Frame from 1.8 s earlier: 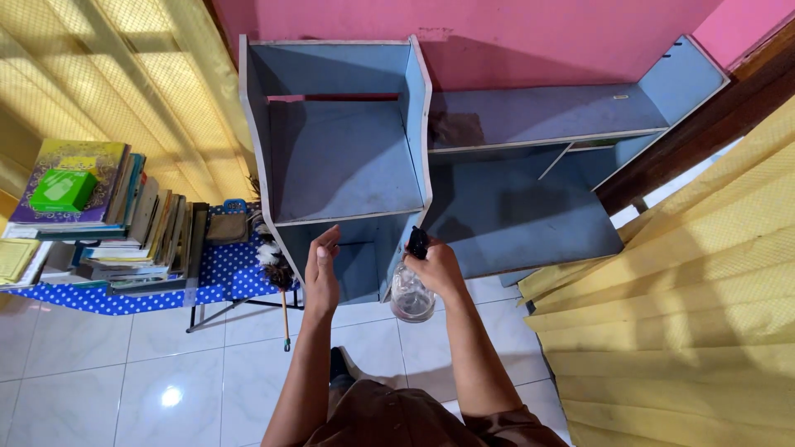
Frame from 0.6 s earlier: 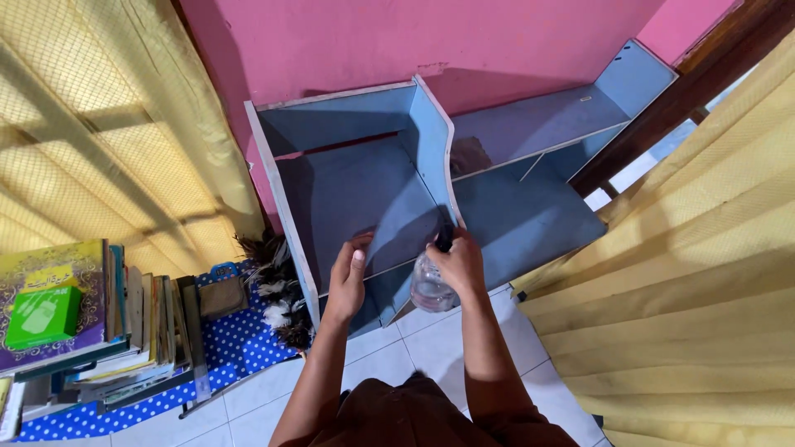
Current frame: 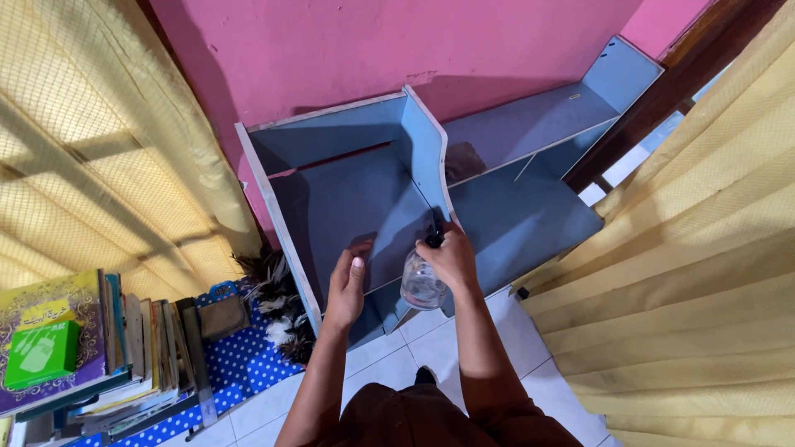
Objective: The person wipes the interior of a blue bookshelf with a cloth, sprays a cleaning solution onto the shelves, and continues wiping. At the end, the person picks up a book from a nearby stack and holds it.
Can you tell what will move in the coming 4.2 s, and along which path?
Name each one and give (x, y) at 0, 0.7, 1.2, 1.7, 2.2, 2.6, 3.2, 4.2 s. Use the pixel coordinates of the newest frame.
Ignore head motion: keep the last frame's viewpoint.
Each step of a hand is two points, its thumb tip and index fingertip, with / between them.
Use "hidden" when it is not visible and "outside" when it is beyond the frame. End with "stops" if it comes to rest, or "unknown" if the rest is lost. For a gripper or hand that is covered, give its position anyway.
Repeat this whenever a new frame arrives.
clear spray bottle with black trigger: (424, 274) (426, 267) (456, 259) (541, 165) (514, 117) stops
gray cleaning cloth: (463, 161) (463, 161) (463, 161) (463, 161) (463, 161) (463, 161) (481, 147) (462, 225)
left hand: (359, 255)/(369, 249) (357, 252)/(369, 246) (388, 245)/(395, 239) (448, 208)/(449, 202) (461, 195)/(455, 187) (451, 195)/(447, 190) (429, 198)/(431, 196) (405, 211)/(418, 207)
right hand: (419, 241)/(429, 230) (419, 238)/(430, 228) (456, 236)/(465, 199) (544, 138)/(569, 109) (505, 93)/(524, 64) (497, 127)/(508, 112) (486, 138)/(480, 133) (472, 233)/(469, 214)

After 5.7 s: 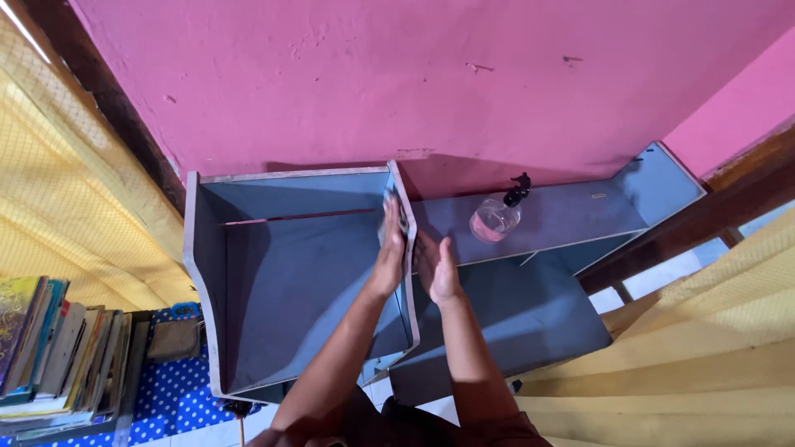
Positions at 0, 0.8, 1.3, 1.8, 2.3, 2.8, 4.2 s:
gray cleaning cloth: (390, 219) (395, 207) (393, 252) (404, 290) (400, 274) (394, 288) (361, 234)
left hand: (396, 234)/(391, 201) (402, 223)/(397, 192) (401, 265)/(396, 235) (422, 305)/(404, 275) (410, 282)/(399, 254) (403, 290)/(392, 267) (302, 222)/(338, 208)
right hand: (450, 237)/(409, 224) (449, 229)/(407, 216) (446, 245)/(405, 233) (456, 258)/(414, 249) (466, 275)/(417, 264) (450, 269)/(407, 263) (376, 233)/(372, 226)

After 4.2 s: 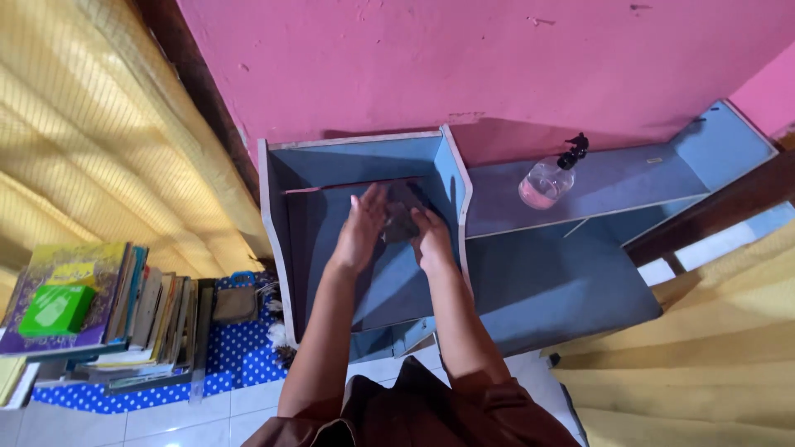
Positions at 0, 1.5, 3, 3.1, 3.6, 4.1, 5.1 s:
gray cleaning cloth: (399, 212) (375, 184) (297, 202) (312, 202) (292, 158) (262, 267) (317, 290)
left hand: (346, 200)/(378, 187) (260, 233)/(250, 200) (251, 240)/(239, 208) (249, 241)/(238, 209) (247, 243)/(237, 213) (262, 242)/(254, 212) (262, 258)/(269, 237)
right hand: (415, 211)/(410, 204) (363, 202)/(368, 169) (301, 227)/(290, 208) (315, 230)/(305, 211) (293, 176)/(272, 152) (267, 285)/(262, 242) (318, 277)/(313, 286)

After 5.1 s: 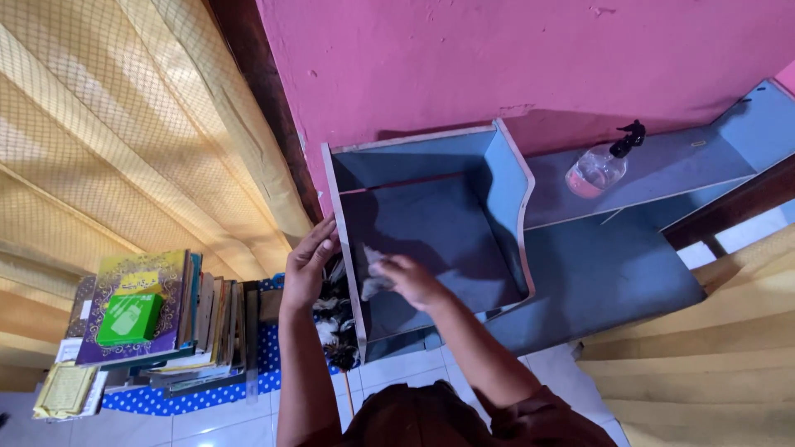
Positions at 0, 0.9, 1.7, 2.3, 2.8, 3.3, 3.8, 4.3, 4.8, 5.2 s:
gray cleaning cloth: (375, 273) (400, 245) (414, 196) (420, 207) (410, 188) (451, 267) (380, 306) (382, 287) (405, 317) (353, 300)
left hand: (331, 242)/(335, 221) (365, 257)/(351, 229) (380, 268)/(377, 243) (398, 269)/(385, 249) (368, 281)/(350, 260) (380, 300)/(375, 275) (341, 339)/(354, 294) (331, 331)/(348, 293) (309, 336)/(335, 299) (311, 323)/(335, 296)
right hand: (377, 259)/(370, 270) (389, 281)/(384, 243) (396, 222)/(399, 189) (396, 229)/(413, 192) (387, 203)/(404, 172) (423, 281)/(449, 250) (368, 345)/(363, 305) (367, 311)/(371, 287) (406, 306)/(395, 302) (352, 336)/(351, 311)

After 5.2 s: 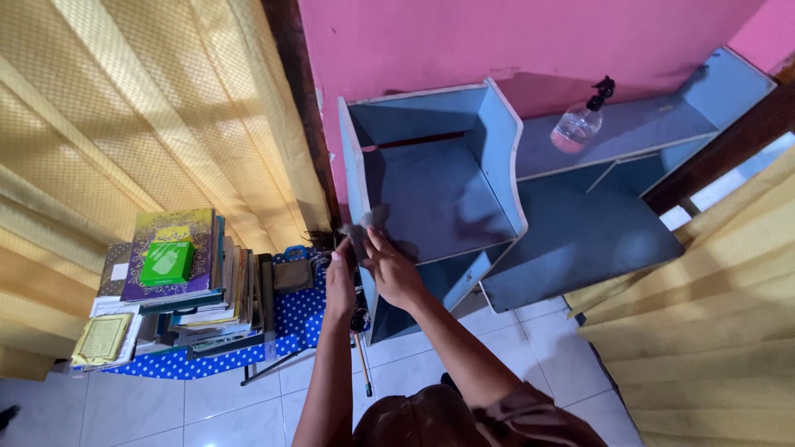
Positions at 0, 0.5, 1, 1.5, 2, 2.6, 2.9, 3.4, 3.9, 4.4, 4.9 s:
gray cleaning cloth: (366, 230) (370, 217) (375, 230) (383, 251) (369, 213) (361, 207) (370, 269) (360, 188) (356, 154) (347, 113) (337, 79)
left hand: (329, 249)/(349, 232) (336, 250)/(356, 233) (334, 250)/(355, 234) (335, 252)/(356, 235) (337, 246)/(353, 230) (322, 249)/(341, 229) (319, 258)/(340, 241) (324, 215)/(338, 197) (333, 162)/(334, 140) (326, 157)/(322, 137) (316, 159)/(325, 143)
right hand: (366, 261)/(365, 241) (364, 217)/(380, 218) (371, 237)/(370, 231) (371, 251)/(375, 244) (355, 211)/(362, 207) (351, 207)/(352, 204) (361, 264)/(362, 263) (355, 190)/(361, 187) (343, 134)/(341, 139) (343, 104)/(338, 106) (348, 98)/(333, 84)

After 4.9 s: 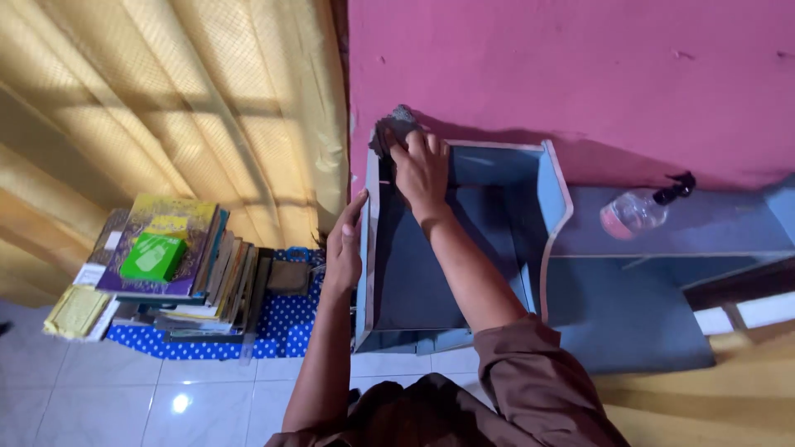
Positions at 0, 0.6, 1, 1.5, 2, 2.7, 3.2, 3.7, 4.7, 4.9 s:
gray cleaning cloth: (394, 130) (418, 143) (517, 144) (548, 173) (597, 180) (591, 169) (587, 237) (569, 291) (464, 309) (481, 292)
left hand: (349, 226)/(364, 199) (369, 247)/(384, 209) (375, 256)/(389, 213) (454, 257)/(460, 220) (533, 242)/(537, 222) (556, 251)/(552, 231) (561, 262)/(557, 243) (558, 278)/(555, 264) (451, 320)/(446, 291) (440, 325)/(440, 296)
right hand: (400, 153)/(388, 135) (422, 166)/(410, 144) (528, 161)/(527, 133) (573, 160)/(565, 157) (594, 205)/(594, 182) (596, 185)/(595, 172) (585, 265)/(586, 245) (578, 305)/(574, 281) (447, 339)/(448, 317) (460, 314)/(470, 292)

